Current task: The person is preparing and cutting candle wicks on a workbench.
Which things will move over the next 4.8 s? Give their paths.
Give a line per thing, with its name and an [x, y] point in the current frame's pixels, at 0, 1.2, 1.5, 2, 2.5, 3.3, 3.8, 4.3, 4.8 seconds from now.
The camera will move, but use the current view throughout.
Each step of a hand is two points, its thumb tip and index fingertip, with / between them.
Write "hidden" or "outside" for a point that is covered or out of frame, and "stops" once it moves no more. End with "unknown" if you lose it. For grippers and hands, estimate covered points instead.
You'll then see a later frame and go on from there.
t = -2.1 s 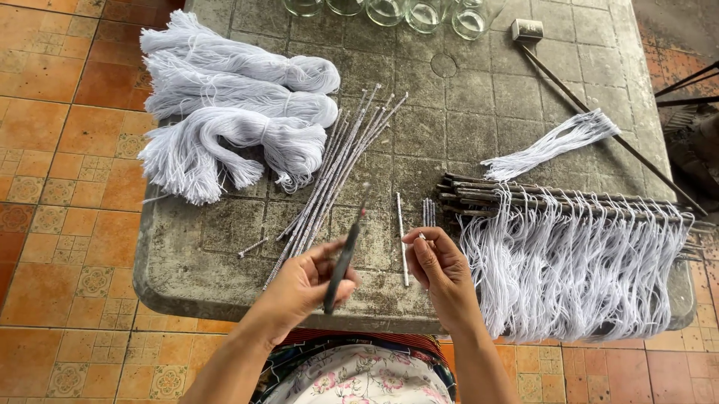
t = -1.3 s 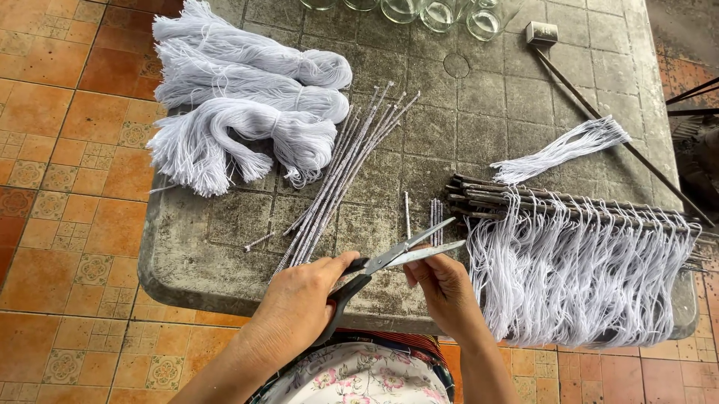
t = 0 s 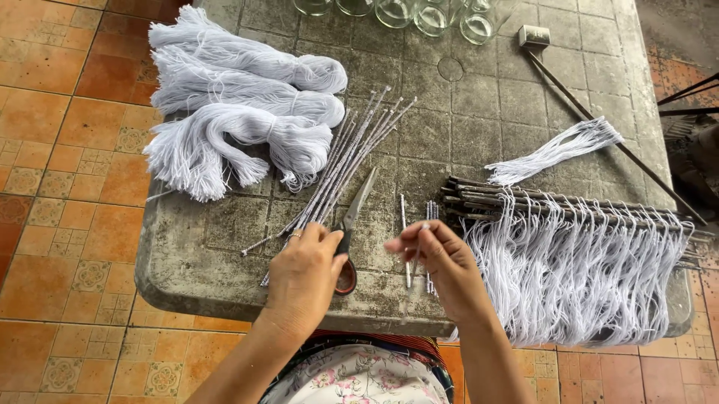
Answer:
scissors with black and red handles: [347, 230] [361, 224] [361, 224] [361, 224] [361, 224] [354, 233] [344, 250] [336, 268] [336, 268]
short waxed wick: [420, 247] [388, 229] [408, 212] [424, 223] [432, 224] [445, 246] stops
short waxed wick: [406, 239] [385, 226] [406, 211] [424, 223] [432, 223] [405, 243] [383, 239] [388, 235] [382, 238]
left hand: [345, 259]/[341, 234] [390, 244]/[388, 231] [410, 265]/[400, 220] [414, 290]/[417, 237] [412, 287]/[414, 239] [346, 237]/[332, 196] [338, 263]/[330, 237] [299, 234]/[305, 224] [291, 243]/[292, 226]
right hand: [419, 237]/[403, 238] [393, 253]/[389, 241] [403, 251]/[400, 235] [417, 264]/[413, 243] [424, 264]/[421, 247] [402, 275]/[399, 268] [378, 268]/[375, 258] [382, 264]/[382, 247] [378, 269]/[379, 252]

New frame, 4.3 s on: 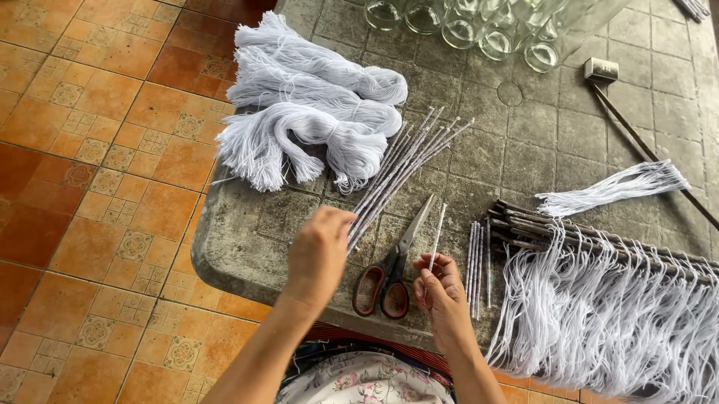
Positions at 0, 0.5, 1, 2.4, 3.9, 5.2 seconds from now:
short waxed wick: [435, 246] [430, 247] [430, 247] [417, 264] [439, 304] [466, 284]
long waxed wick: hidden hidden [372, 212] [413, 201] [431, 245] [472, 236]
left hand: [349, 231]/[356, 222] [337, 239]/[341, 223] [351, 235]/[351, 216] [406, 239]/[416, 229] [415, 251]/[429, 232] [438, 227]/[445, 220]
right hand: [423, 273]/[425, 257] [419, 278]/[421, 262] [420, 275]/[420, 262] [414, 285]/[401, 277] [443, 339]/[427, 330] [460, 317]/[446, 303]

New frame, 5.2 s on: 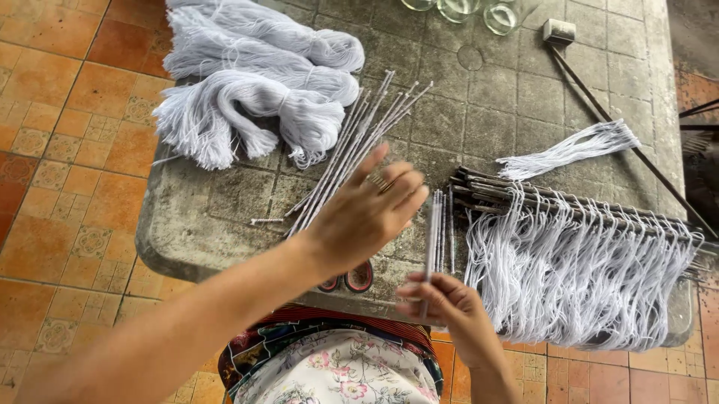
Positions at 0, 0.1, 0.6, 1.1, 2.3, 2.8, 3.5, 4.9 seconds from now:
scissors with black and red handles: [352, 269] [352, 269] [356, 222] [373, 240] [373, 218] stops
short waxed wick: [430, 256] [463, 242] [465, 212] [439, 228] [432, 227] [423, 225] [428, 228] hidden
long waxed wick: [434, 208] [476, 188] [454, 168] [406, 200] [435, 227] [426, 226] [431, 229] hidden
left hand: [397, 201]/[404, 193] [378, 239]/[373, 216] [344, 264]/[340, 217] [364, 278]/[362, 279] [362, 246]/[355, 229] [413, 291]/[417, 213] [420, 291]/[421, 235] [355, 142]/[360, 138]
right hand: [425, 289]/[411, 277] [447, 272]/[436, 258] [461, 242]/[464, 222] [460, 254]/[451, 235] [427, 260]/[411, 247] [418, 260]/[402, 247] [415, 274]/[404, 266] unknown

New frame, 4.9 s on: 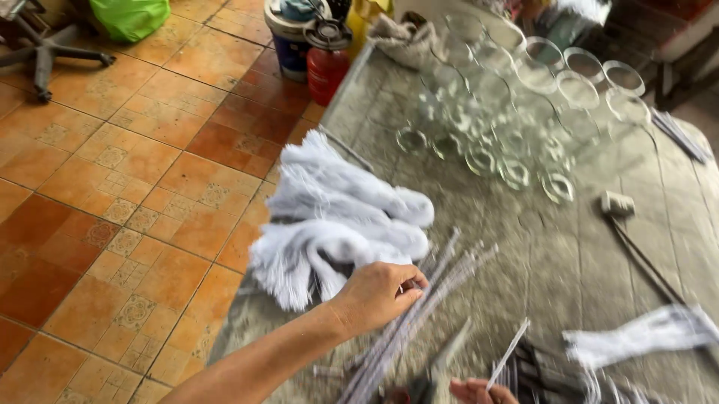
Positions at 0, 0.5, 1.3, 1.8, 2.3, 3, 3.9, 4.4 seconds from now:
short waxed wick: hidden hidden [486, 295] outside outside outside outside outside
waxed wick piece with knotted tip: [345, 147] [347, 170] [491, 272] outside outside outside outside outside
left hand: [415, 294]/[419, 289] [373, 196]/[373, 192] [439, 348]/[445, 346] outside outside outside outside outside

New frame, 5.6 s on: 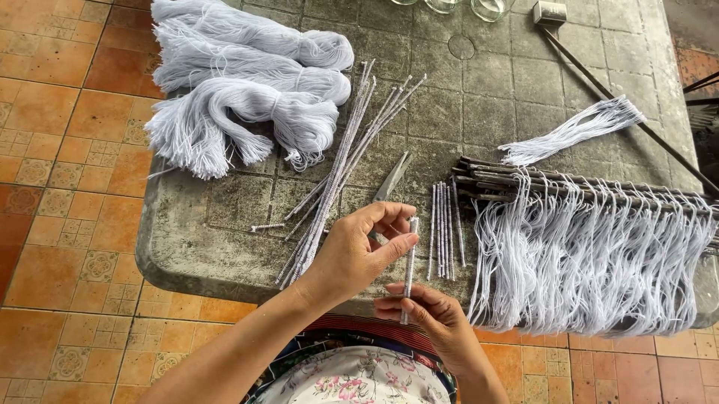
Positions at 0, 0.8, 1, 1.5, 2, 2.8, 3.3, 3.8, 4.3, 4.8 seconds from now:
scissors with black and red handles: [381, 198] [381, 198] [381, 198] [381, 198] [375, 220] [365, 265] [361, 270] [363, 269] [349, 263] [361, 278]
short waxed wick: [410, 270] [402, 268] [410, 263] [431, 208] stops
waxed wick piece with knotted tip: [408, 270] [400, 268] [406, 263] [385, 254] [429, 266] [415, 252] [417, 259] [431, 283] [407, 255] [413, 262]
left hand: [413, 242]/[413, 216] [386, 207]/[394, 196] [385, 221]/[390, 217] [361, 221]/[361, 217] [360, 266]/[355, 199] [323, 298]/[333, 239] [318, 294]/[337, 242] [345, 291]/[340, 286] [334, 308]/[326, 241] [323, 306]/[334, 245]
right hand: [406, 304]/[389, 287] [399, 303]/[385, 285] [410, 299]/[400, 278] [430, 243]/[448, 208] [424, 252]/[415, 224] [413, 263]/[412, 249] [407, 271]/[409, 254] [371, 281]/[363, 277] [405, 260]/[392, 256] [414, 274]/[405, 263]

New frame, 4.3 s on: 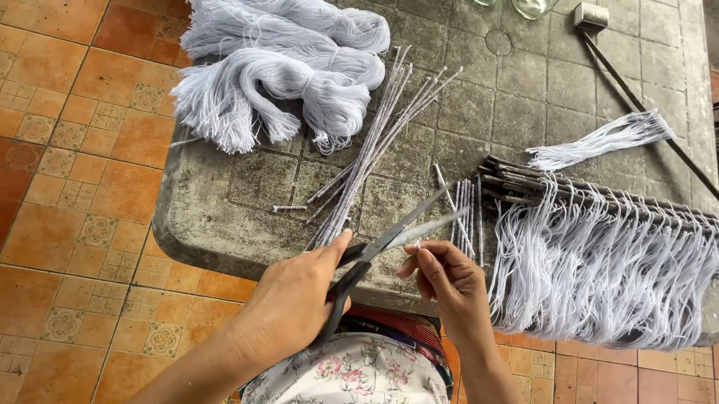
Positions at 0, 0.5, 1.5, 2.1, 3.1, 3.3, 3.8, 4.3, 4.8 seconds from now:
scissors with black and red handles: [366, 255] [377, 271] [382, 260] [378, 206] [382, 214] stops
short waxed wick: [453, 208] [453, 208] [453, 208] [453, 208] [453, 208] [453, 208] [453, 208] [456, 203] [451, 226]
waxed wick piece with knotted tip: [425, 251] [428, 259] [434, 288] [433, 285] [430, 269] [432, 274] [421, 278] [415, 242] [416, 228]
left hand: [346, 299]/[341, 230] [334, 295]/[349, 235] [355, 287]/[348, 281] [388, 224]/[398, 211] [406, 243]/[413, 225] [432, 241]/[441, 230] [360, 195]/[361, 191] [417, 248]/[417, 246] [423, 230]/[420, 223]
right hand: [422, 255]/[408, 251] [428, 270]/[419, 258] [375, 291]/[358, 280] [425, 249]/[412, 245] [434, 241]/[425, 235] [431, 249]/[423, 246] [435, 242]/[428, 227] [455, 213]/[463, 206] [469, 232]/[476, 230]

